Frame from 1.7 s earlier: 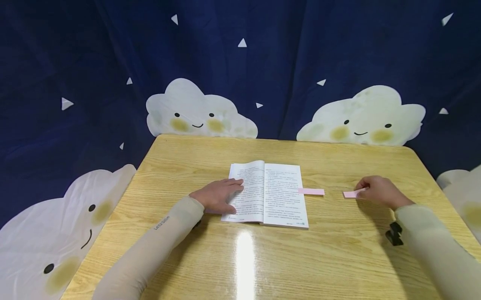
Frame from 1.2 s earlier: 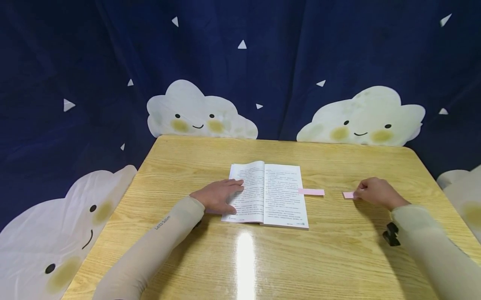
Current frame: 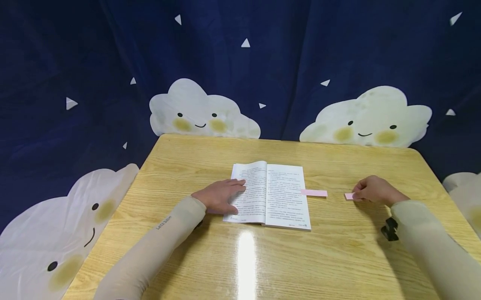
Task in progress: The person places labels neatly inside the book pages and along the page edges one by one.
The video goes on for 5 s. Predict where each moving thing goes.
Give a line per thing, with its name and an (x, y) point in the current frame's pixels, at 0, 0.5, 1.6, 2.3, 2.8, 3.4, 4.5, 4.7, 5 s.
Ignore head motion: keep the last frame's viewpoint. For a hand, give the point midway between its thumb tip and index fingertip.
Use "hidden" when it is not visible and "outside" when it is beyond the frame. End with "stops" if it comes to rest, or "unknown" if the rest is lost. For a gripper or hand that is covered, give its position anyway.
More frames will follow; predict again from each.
pink sticky label: hidden (350, 195) (352, 194) (347, 190) (318, 202) (310, 210) (311, 218) stops
right hand: (355, 197) (356, 195) (358, 192) (351, 189) (324, 201) (316, 209) (316, 216) stops

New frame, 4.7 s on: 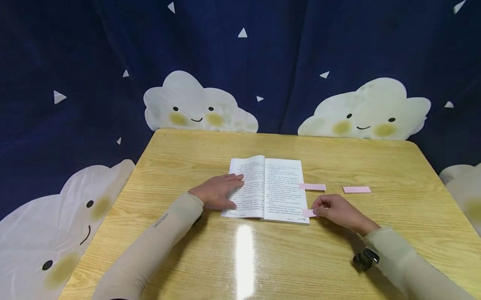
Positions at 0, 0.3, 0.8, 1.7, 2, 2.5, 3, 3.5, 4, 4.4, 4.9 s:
right hand: (315, 211) (313, 212) (313, 213) (313, 214) (311, 213) (310, 213) (310, 213) (310, 213) (310, 215) (310, 214) (326, 204)

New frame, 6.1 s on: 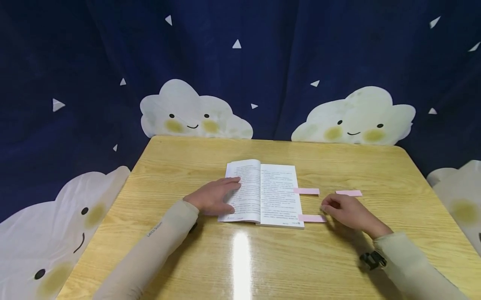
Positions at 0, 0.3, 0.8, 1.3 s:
left hand: (240, 197) (242, 194) (245, 188) (245, 188)
right hand: (323, 208) (320, 203) (297, 203) (267, 204)

